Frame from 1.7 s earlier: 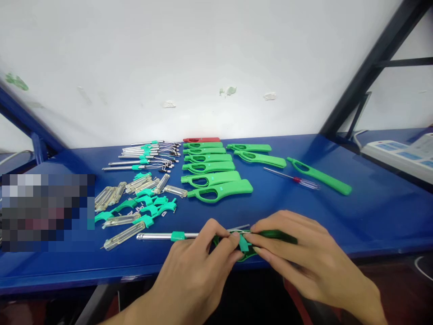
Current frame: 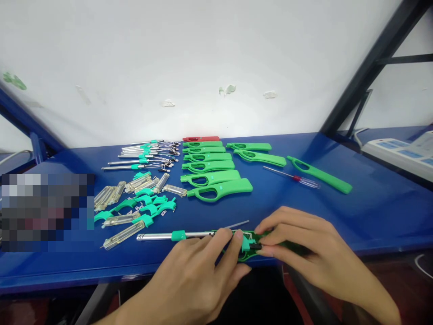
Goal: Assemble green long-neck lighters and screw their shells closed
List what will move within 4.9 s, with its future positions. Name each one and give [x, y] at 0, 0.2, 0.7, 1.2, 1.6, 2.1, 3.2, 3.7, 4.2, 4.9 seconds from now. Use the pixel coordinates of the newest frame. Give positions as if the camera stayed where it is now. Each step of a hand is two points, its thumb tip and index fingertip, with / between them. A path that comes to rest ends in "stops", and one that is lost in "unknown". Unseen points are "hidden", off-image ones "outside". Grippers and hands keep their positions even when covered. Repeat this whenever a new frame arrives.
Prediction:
left hand: [245, 263]/[243, 236] [243, 264]/[246, 236] [241, 264]/[245, 239] [239, 263]/[244, 239] [241, 264]/[243, 240] [242, 265]/[244, 241] [231, 256]/[246, 236] [234, 244]/[237, 244] [239, 238]/[239, 239] [236, 240]/[241, 240]
right hand: [261, 246]/[264, 252] [261, 246]/[262, 251] [259, 247]/[262, 253] [260, 250]/[259, 256] [261, 253]/[262, 258] [260, 250]/[264, 257] [259, 253]/[261, 257] [255, 246]/[247, 227] [254, 246]/[249, 232] [253, 245]/[252, 232]

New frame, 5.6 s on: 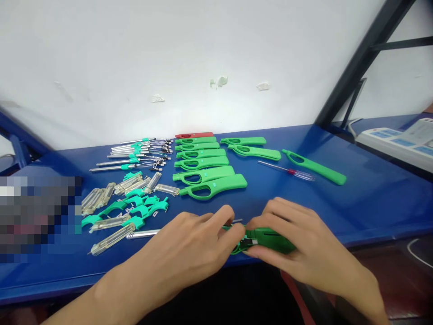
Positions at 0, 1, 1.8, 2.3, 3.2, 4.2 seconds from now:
teal plastic trigger: [239, 242] [238, 238] [242, 236] [243, 236] [242, 232] hidden
left hand: [198, 237]/[233, 238] [200, 229]/[237, 236] [226, 229]/[237, 235] [228, 229]/[233, 240] [236, 236]/[241, 235] [242, 232]/[236, 239]
right hand: [247, 244]/[250, 233] [247, 245]/[253, 238] [247, 247]/[262, 248] [247, 247]/[260, 246] [255, 243]/[259, 248] [250, 238]/[247, 223]

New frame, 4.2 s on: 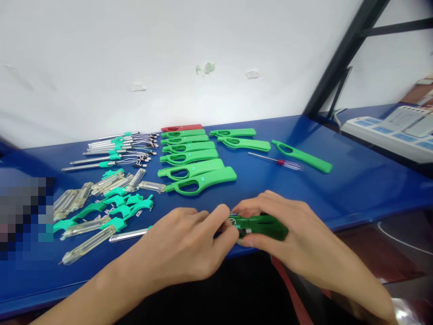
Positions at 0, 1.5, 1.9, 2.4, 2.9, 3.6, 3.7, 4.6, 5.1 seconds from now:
open green lighter shell with metal neck: [242, 227] [239, 229] [237, 229] [236, 230] [237, 228] [238, 227] [237, 228] [229, 234] [229, 234]
left hand: [229, 228]/[224, 235] [186, 231]/[208, 220] [170, 226]/[199, 220] [180, 223]/[206, 220] [189, 220]/[204, 232] [200, 221]/[207, 226] [202, 215]/[211, 224] [142, 198]/[160, 195] [135, 194]/[142, 194]
right hand: [239, 233]/[235, 218] [239, 233]/[232, 227] [238, 234]/[233, 227] [238, 233]/[233, 226] [239, 234]/[233, 224] [239, 233]/[228, 208] [241, 233]/[228, 208] [240, 235]/[233, 215] [251, 223]/[236, 210]

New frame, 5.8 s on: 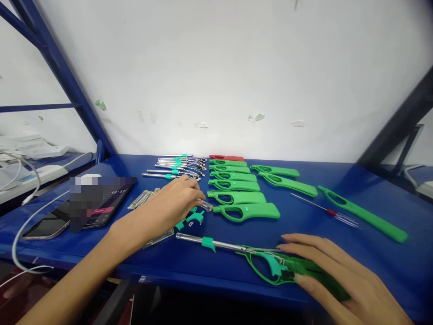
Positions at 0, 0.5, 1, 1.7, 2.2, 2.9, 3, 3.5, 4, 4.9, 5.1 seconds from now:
clear plastic fuel tank: [204, 206] [204, 204] [208, 191] [255, 220] [304, 249] [301, 249] [301, 250] [303, 249] [308, 251] [301, 255] [301, 256]
left hand: [198, 201]/[203, 207] [206, 202]/[206, 209] [206, 192]/[206, 194] [279, 262]/[318, 254] [197, 224]/[201, 236] [182, 217]/[182, 229] [180, 217]/[182, 231] [207, 218]/[208, 228] [263, 228]/[258, 234] [266, 244]/[267, 257] [268, 242]/[271, 252]
right hand: [294, 268]/[279, 248] [291, 267]/[277, 249] [292, 269]/[277, 249] [298, 279]/[290, 255] [306, 262]/[302, 249] [306, 265]/[301, 251] [305, 264]/[300, 250] [306, 260]/[302, 250] [308, 256]/[305, 251] [295, 263]/[295, 252] [294, 262]/[296, 252]

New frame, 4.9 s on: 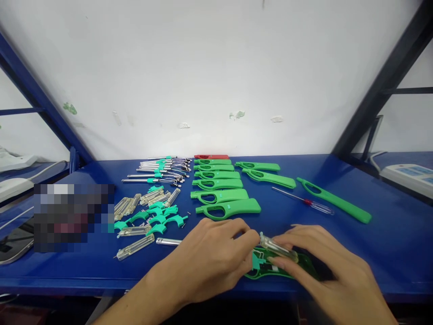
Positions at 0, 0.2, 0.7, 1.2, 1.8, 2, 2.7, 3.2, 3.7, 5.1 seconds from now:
clear plastic fuel tank: [278, 248] [278, 248] [283, 247] [289, 248] [286, 251] [283, 250] [280, 257] [301, 245] [298, 244] [287, 251]
left hand: [244, 241]/[246, 254] [247, 239]/[250, 248] [254, 231]/[265, 239] [260, 237]/[262, 244] [266, 243]/[260, 245] [269, 248]/[258, 246] [274, 265]/[234, 256] [256, 236]/[267, 237] [256, 243]/[259, 258] [259, 240]/[258, 260]
right hand: [273, 256]/[274, 245] [273, 255]/[274, 245] [279, 249]/[281, 246] [283, 250]/[285, 248] [284, 253]/[284, 252] [289, 252]/[286, 257] [294, 262]/[279, 262] [296, 247]/[295, 241] [291, 243]/[287, 240] [285, 254]/[280, 248]

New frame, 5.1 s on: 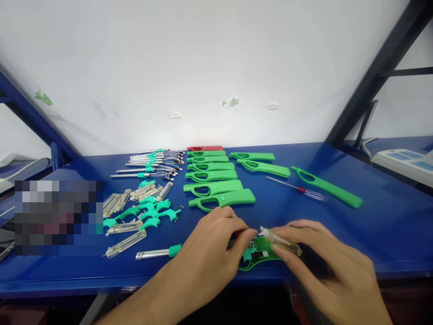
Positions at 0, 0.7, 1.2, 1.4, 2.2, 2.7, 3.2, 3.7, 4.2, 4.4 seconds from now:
teal plastic trigger: [247, 255] [247, 252] [249, 252] [249, 252] [249, 252] [251, 248] stops
clear plastic fuel tank: [280, 240] [282, 238] [284, 231] [284, 231] [282, 235] stops
left hand: [253, 230]/[252, 250] [244, 225]/[253, 235] [248, 223]/[257, 227] [249, 226]/[258, 230] [250, 223]/[261, 231] [251, 224]/[258, 235] [245, 229]/[258, 237] [250, 227]/[259, 237] [260, 263]/[252, 227] [250, 256]/[251, 233]
right hand: [279, 243]/[274, 237] [278, 239]/[276, 236] [284, 233]/[276, 228] [282, 233]/[276, 229] [284, 237]/[273, 229] [286, 239]/[273, 229] [288, 237]/[274, 230] [288, 239]/[274, 231] [290, 236]/[278, 228] [292, 239]/[277, 230]

